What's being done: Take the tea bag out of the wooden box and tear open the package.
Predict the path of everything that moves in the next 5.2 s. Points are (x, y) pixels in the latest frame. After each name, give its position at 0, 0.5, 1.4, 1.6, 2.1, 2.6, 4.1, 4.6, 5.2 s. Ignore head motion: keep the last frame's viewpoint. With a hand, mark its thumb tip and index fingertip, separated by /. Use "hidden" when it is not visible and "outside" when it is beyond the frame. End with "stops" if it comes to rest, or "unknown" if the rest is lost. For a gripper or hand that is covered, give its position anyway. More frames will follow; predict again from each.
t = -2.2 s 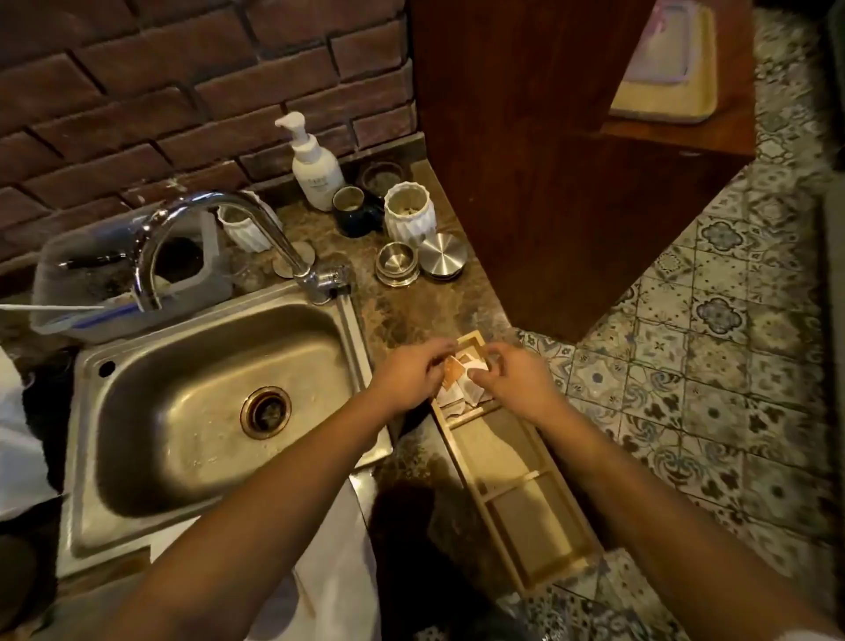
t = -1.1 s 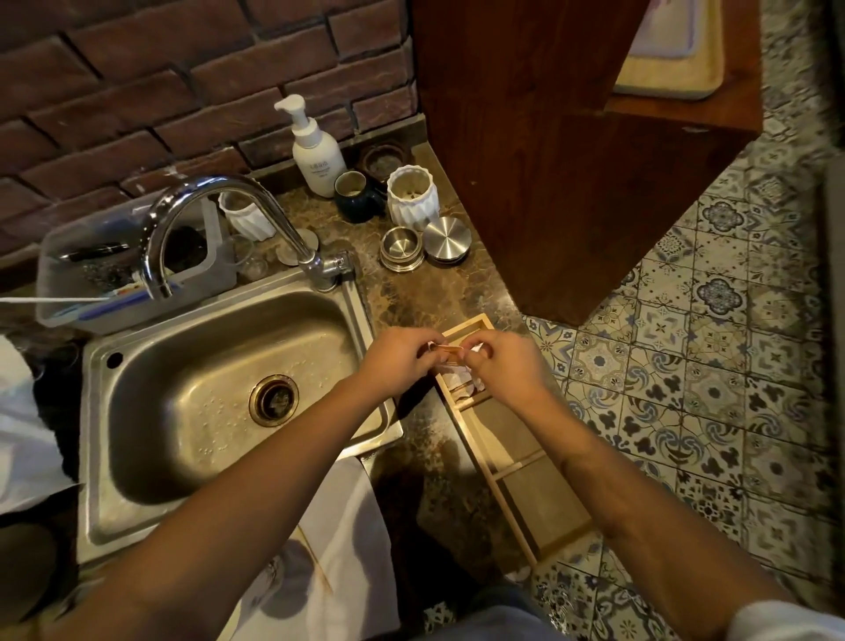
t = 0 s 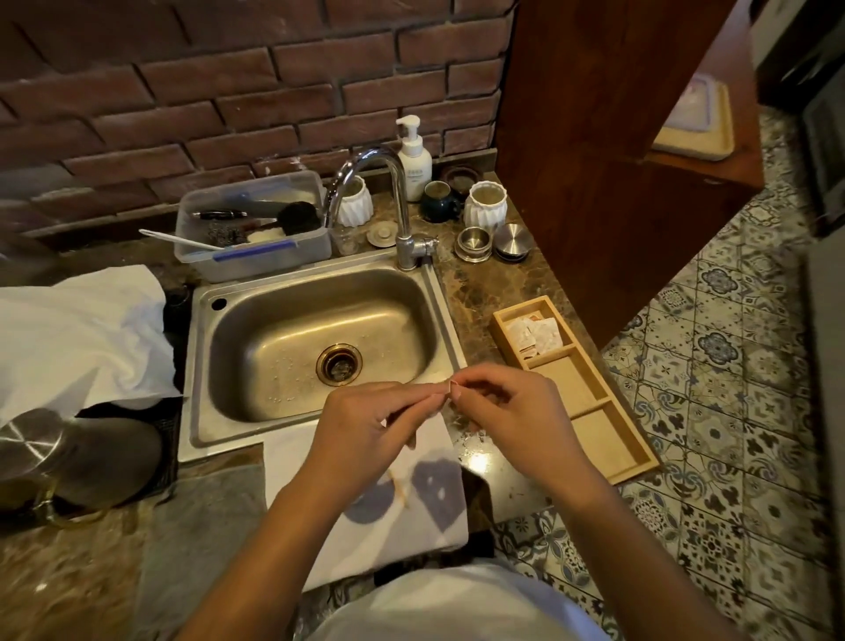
orange and white tea packet: (448, 387) (377, 434) (326, 430) (329, 428) (332, 439) (349, 470) (348, 509) (336, 509) (336, 502)
left hand: (436, 398)/(448, 379) (355, 418)/(368, 413) (306, 406)/(318, 401) (304, 411)/(315, 405) (320, 432)/(338, 420) (341, 450)/(358, 446) (355, 470)/(366, 485) (337, 459)/(353, 482) (354, 456)/(361, 479)
right hand: (457, 389)/(446, 382) (402, 441)/(396, 427) (346, 433)/(339, 420) (352, 424)/(342, 418) (370, 435)/(361, 426) (365, 451)/(359, 450) (363, 475)/(361, 469) (350, 468)/(345, 478) (361, 462)/(356, 459)

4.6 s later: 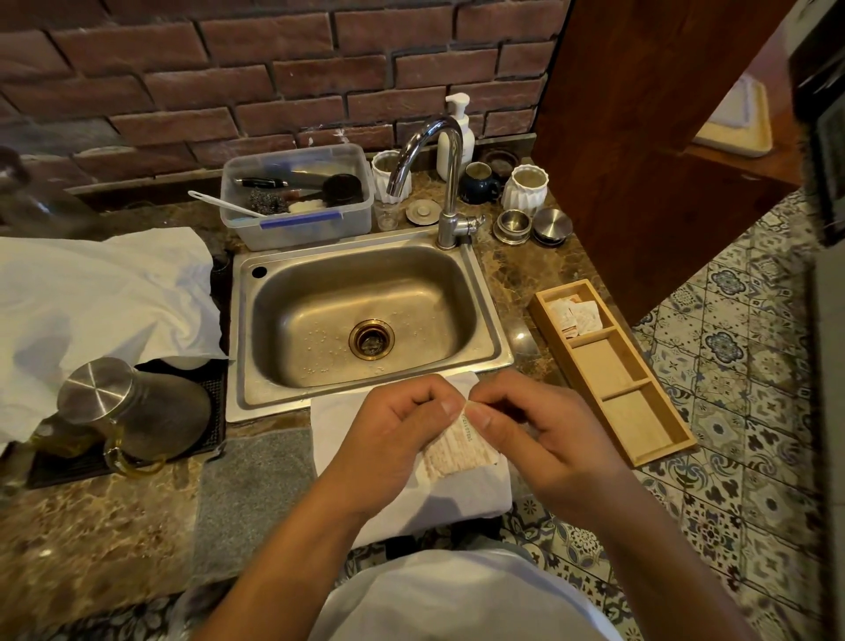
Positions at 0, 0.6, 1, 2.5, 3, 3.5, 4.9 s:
orange and white tea packet: (458, 447) (461, 439) (457, 440) (445, 415) (443, 417) (434, 405) (435, 399)
left hand: (459, 401)/(470, 424) (476, 398)/(486, 418) (468, 414)/(474, 432) (461, 417)/(472, 436) (456, 427)/(472, 441) (456, 405)/(454, 439) (452, 407)/(455, 434)
right hand: (474, 408)/(460, 421) (483, 403)/(475, 402) (480, 441)/(483, 450) (466, 438)/(458, 438) (465, 442)/(455, 454) (466, 422)/(461, 422) (459, 426)/(457, 441)

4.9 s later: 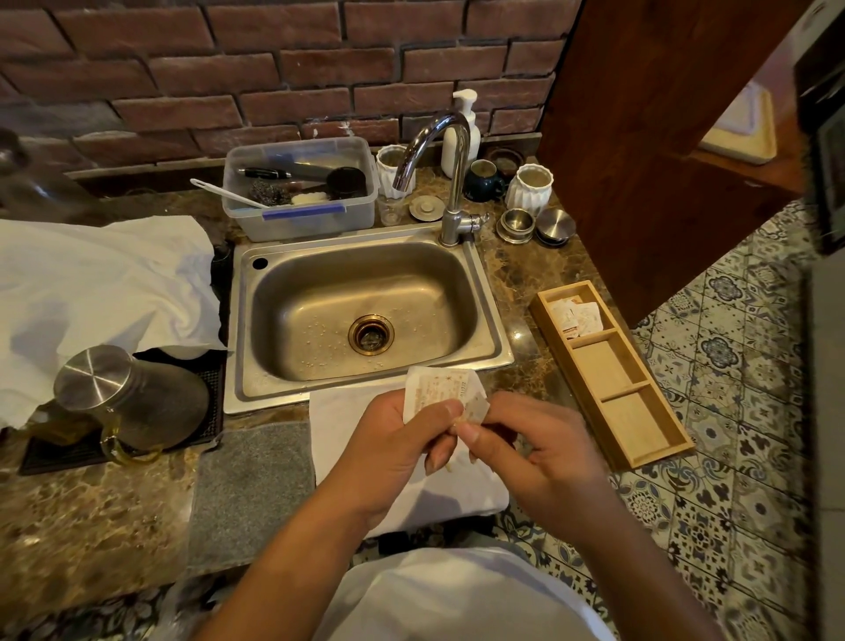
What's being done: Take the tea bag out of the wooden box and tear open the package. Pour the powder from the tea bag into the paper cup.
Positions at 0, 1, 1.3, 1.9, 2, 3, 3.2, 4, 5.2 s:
orange and white tea packet: (441, 395) (441, 393) (441, 388) (439, 385) (430, 382) (412, 386) (410, 395) (463, 370) (516, 377)
small white packet strip: hidden hidden hidden hidden (519, 378) (513, 357) (503, 366) (542, 371) hidden
left hand: (457, 403)/(460, 431) (450, 401)/(459, 441) (452, 397)/(453, 436) (457, 390)/(455, 430) (453, 391)/(450, 425) (405, 371)/(443, 418) (398, 381)/(431, 429) (452, 363)/(482, 400) (510, 362)/(529, 408)
right hand: (465, 423)/(461, 438) (465, 420)/(451, 431) (467, 415)/(472, 434) (471, 408)/(462, 410) (499, 388)/(490, 398) (505, 376)/(492, 380) (495, 388)/(496, 386) (540, 381)/(534, 386) (545, 373)/(543, 381)

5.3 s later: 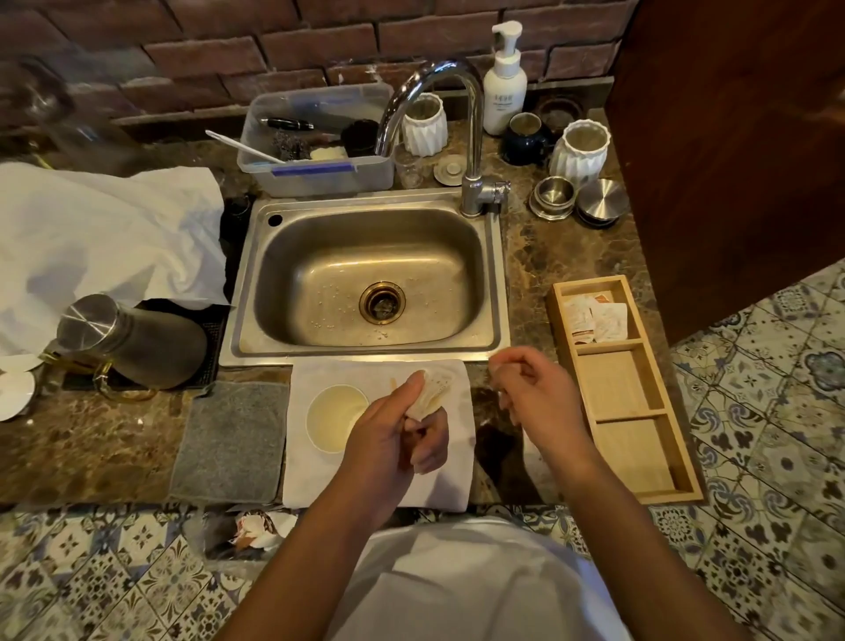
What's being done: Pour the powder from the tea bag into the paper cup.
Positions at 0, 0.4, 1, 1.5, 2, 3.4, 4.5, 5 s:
orange and white tea packet: (428, 394) (391, 403) (342, 405) (338, 437) (340, 442) (337, 446) (335, 438) (339, 431)
left hand: (427, 375)/(421, 437) (384, 380)/(389, 436) (332, 411)/(343, 420) (324, 430)/(328, 462) (328, 437)/(329, 466) (327, 440)/(327, 466) (321, 431)/(322, 465) (320, 425)/(322, 457)
right hand: (498, 368)/(489, 362) (401, 410)/(386, 388) (348, 413)/(349, 402) (342, 436)/(354, 459) (344, 435)/(359, 459) (342, 439)/(359, 466) (348, 428)/(356, 455) (355, 426)/(361, 447)

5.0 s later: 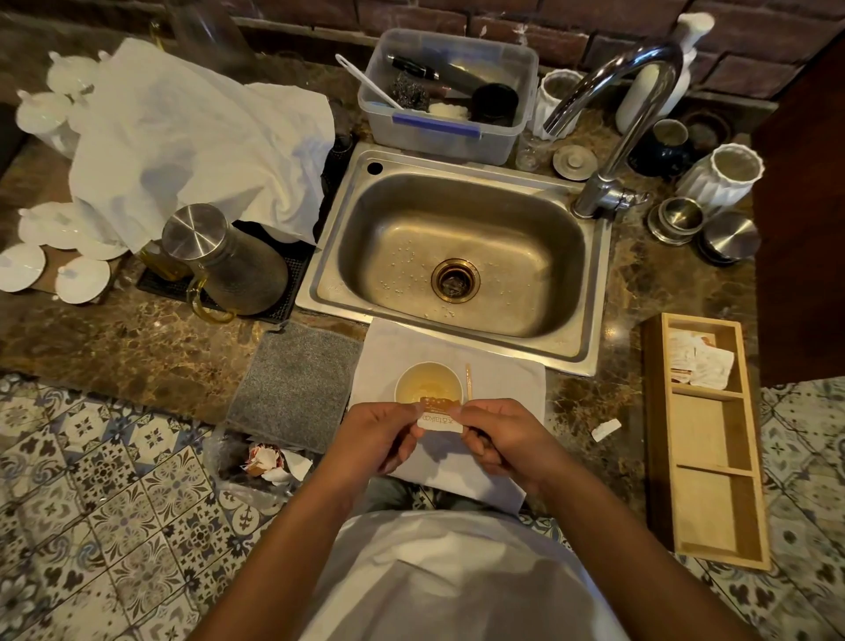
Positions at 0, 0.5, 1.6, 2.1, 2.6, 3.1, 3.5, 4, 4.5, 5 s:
orange and white tea packet: (440, 414) (436, 411) (436, 414) (435, 417) (438, 420) (429, 422) (436, 426) (511, 407) (627, 440) (624, 440)
left hand: (420, 403)/(422, 437) (421, 401)/(415, 435) (421, 412)/(418, 441) (421, 416)/(418, 446) (421, 420)/(420, 448) (419, 419)/(416, 457) (424, 423)/(421, 457) (496, 417)/(498, 424) (603, 440)/(603, 450) (608, 437)/(600, 447)
right hand: (451, 412)/(461, 436) (446, 408)/(459, 437) (445, 408)/(448, 436) (441, 414)/(441, 435) (448, 415)/(442, 434) (437, 417)/(441, 445) (451, 429)/(448, 440) (522, 426)/(523, 442) (622, 462)/(618, 482) (627, 459)/(611, 472)

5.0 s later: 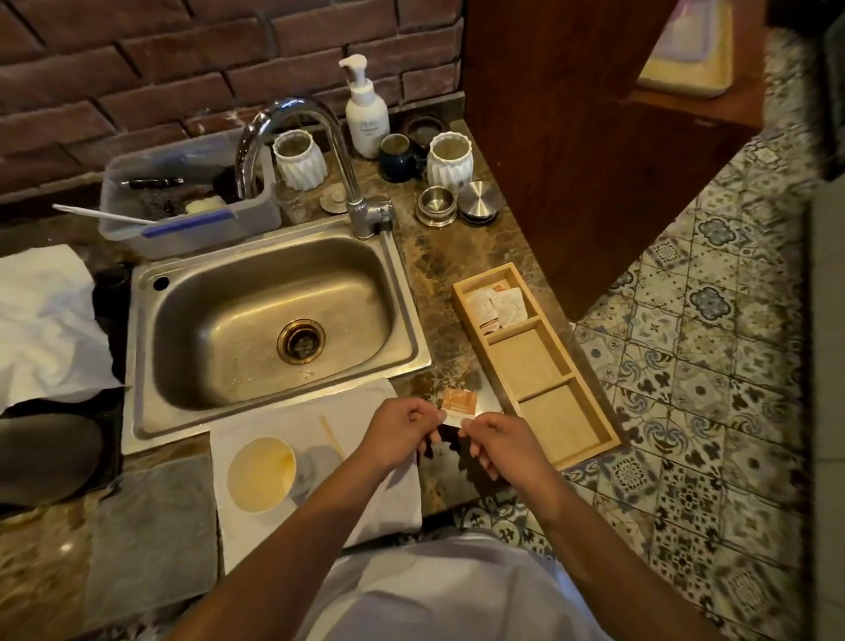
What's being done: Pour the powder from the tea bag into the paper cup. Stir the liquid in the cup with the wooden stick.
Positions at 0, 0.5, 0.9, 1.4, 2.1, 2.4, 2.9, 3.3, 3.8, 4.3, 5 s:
left hand: (443, 411)/(443, 423) (448, 410)/(446, 422) (447, 414)/(438, 426) (446, 413)/(436, 422) (327, 425)/(328, 430) (232, 472)/(239, 471) (223, 483)/(228, 473) (229, 484)/(233, 470) stops
right hand: (467, 421)/(460, 440) (461, 426)/(462, 447) (466, 427)/(468, 449) (456, 417)/(468, 448) (393, 420)/(397, 413) (348, 454)/(350, 426) (337, 480)/(323, 461) (347, 476)/(332, 461) (345, 465)/(345, 445) (359, 460)/(370, 459) (348, 403)/(329, 381)

